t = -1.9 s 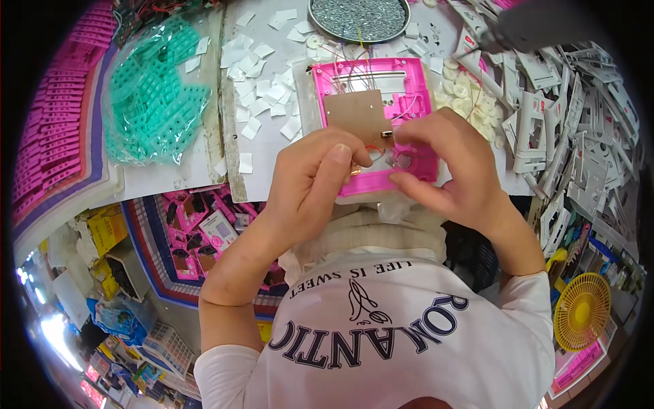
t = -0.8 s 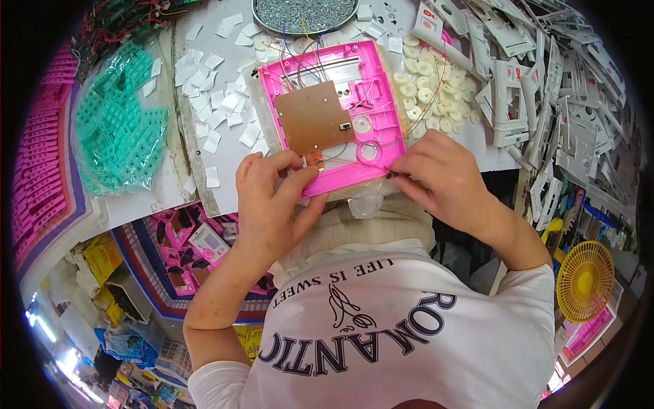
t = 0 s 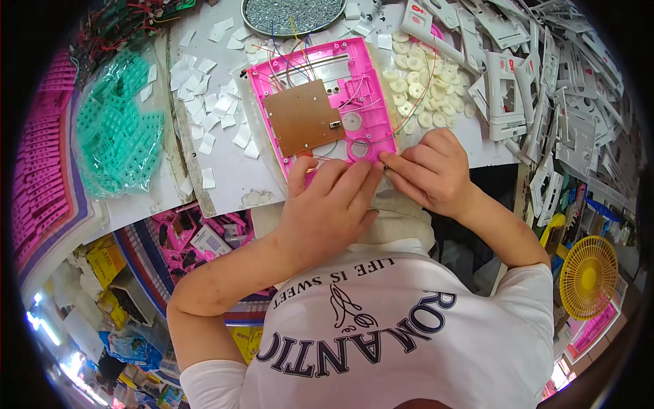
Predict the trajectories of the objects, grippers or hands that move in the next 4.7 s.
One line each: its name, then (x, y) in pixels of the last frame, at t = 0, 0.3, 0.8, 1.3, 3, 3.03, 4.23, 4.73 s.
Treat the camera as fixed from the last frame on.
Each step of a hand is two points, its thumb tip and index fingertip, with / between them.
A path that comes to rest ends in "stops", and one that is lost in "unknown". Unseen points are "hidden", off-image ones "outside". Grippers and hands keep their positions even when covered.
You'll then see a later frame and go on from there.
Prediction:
left hand: (367, 215)/(378, 169) (364, 207)/(375, 169) (337, 164)/(337, 141) (287, 63)/(281, 53) (324, 83)/(322, 79) (326, 84)/(324, 79) (324, 86)/(320, 75) (323, 80)/(316, 76)
right hand: (395, 176)/(388, 155) (409, 196)/(392, 167) (313, 66)/(327, 61) (324, 87)/(321, 78) (352, 119)/(356, 111) (353, 119)/(358, 111) (354, 100)/(344, 88) (357, 119)/(341, 89)

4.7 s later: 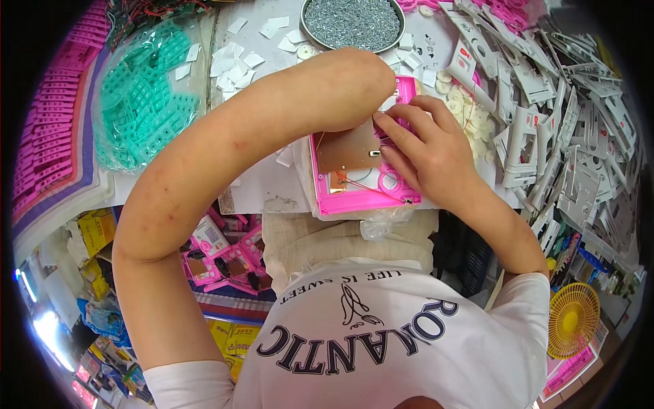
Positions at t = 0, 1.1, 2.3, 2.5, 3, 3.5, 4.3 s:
left hand: (365, 102)/(359, 97) (343, 92)/(343, 71) (350, 115)/(351, 110) (350, 118)/(351, 109) (340, 141)/(348, 128) (330, 124)/(332, 114) (326, 113)/(327, 104)
right hand: (391, 148)/(383, 117) (358, 80)/(347, 69) (402, 112)/(369, 76) (401, 128)/(368, 91) outside unknown

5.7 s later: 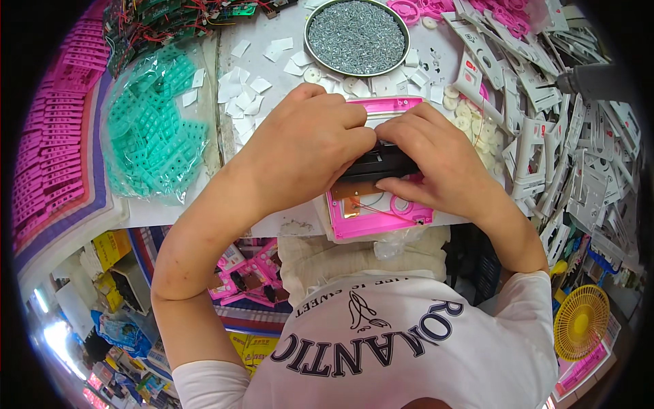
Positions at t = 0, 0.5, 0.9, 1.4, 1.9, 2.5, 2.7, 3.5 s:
gray electric screwdriver: (603, 81) (603, 81) (603, 81) (603, 81) (603, 81) hidden hidden (544, 26)
left hand: (352, 153)/(353, 150) (351, 154)/(353, 147) (356, 159)/(349, 157) (359, 150)/(350, 146) (360, 150)/(353, 149) (368, 152)/(355, 152) (369, 147)/(354, 144) (362, 40)/(345, 36)
right hand: (389, 183)/(381, 135) (391, 183)/(380, 150) (392, 179)/(382, 156) (394, 179)/(382, 157) (396, 181)/(383, 156) (397, 183)/(382, 148) (398, 178)/(383, 145) unknown

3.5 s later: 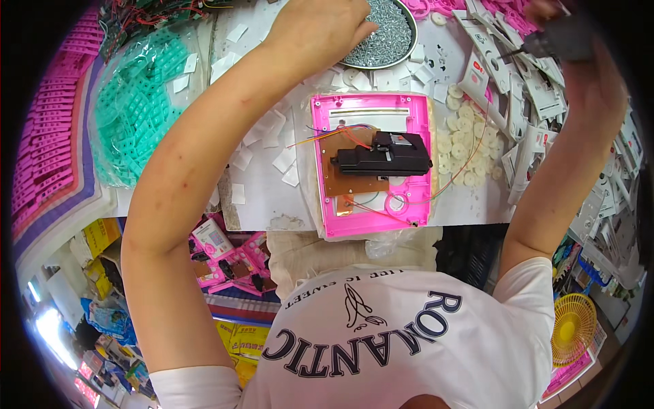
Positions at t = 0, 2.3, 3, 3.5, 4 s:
black plastic motor module: (384, 156) (373, 165) (382, 119) (370, 107) (375, 110)
gray electric screwdriver: (567, 41) (515, 227) hidden hidden (571, 119)
left hand: (368, 29)/(350, 24) (366, 187)/(363, 157) (379, 189)/(334, 119) (372, 174)/(362, 117) (349, 104)/(347, 85)

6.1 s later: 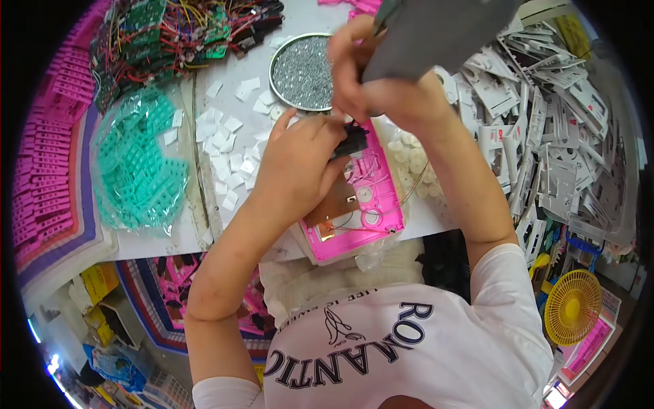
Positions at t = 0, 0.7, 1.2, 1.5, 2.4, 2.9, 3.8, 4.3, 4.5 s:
gray electric screwdriver: (434, 36) (494, 21) stops
small pink plastic ring piece: hidden hidden (404, 223) (369, 220) (358, 196) (361, 194) (375, 192) stops
pink toy panel with keypad holes: hidden hidden hidden hidden hidden hidden (169, 181) (268, 158) (276, 164)
white printed faceplate: hidden hidden hidden hidden hidden hidden (461, 58) (495, 21) (526, 88)
left hand: (339, 158)/(339, 134) (260, 266)/(259, 233) (400, 227)/(399, 200) (376, 242)/(371, 225) (142, 114)/(146, 100) unknown
right hand: (361, 75)/(340, 46) (435, 2)/outside (417, 220)/(410, 206) (372, 209)/(372, 190) (378, 199)/(377, 173) (380, 204)/(378, 178) (451, 86)/(454, 67) (529, 32)/(519, 28) (579, 122)/(565, 105)

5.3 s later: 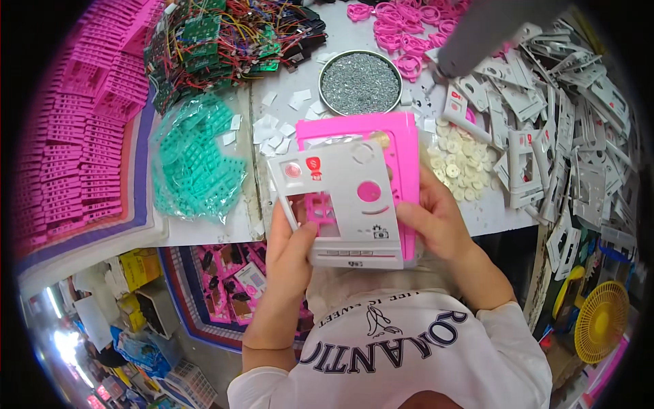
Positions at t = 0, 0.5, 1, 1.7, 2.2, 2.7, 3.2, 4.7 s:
pink toy panel with keypad holes: (360, 184) (349, 176) (354, 173) (346, 178) (335, 165) (338, 177) (350, 177) (386, 189)
white printed faceplate: (339, 204) (343, 194) (332, 197) (337, 191) (326, 181) (335, 191) (345, 189) (383, 197)
left hand: (310, 222)/(295, 174) (357, 215)/(269, 162) (347, 214)/(274, 169) (325, 196)/(269, 160) (274, 189)/(262, 162) (258, 148)/(290, 148) (249, 129)/(299, 130) (339, 212)/(359, 183)
right hand: (399, 195)/(391, 153) (400, 185)/(370, 160) (377, 208)/(367, 171) (366, 230)/(356, 163) (370, 244)/(358, 182) (384, 250)/(374, 186) (387, 250)/(382, 189) (414, 195)/(400, 151)

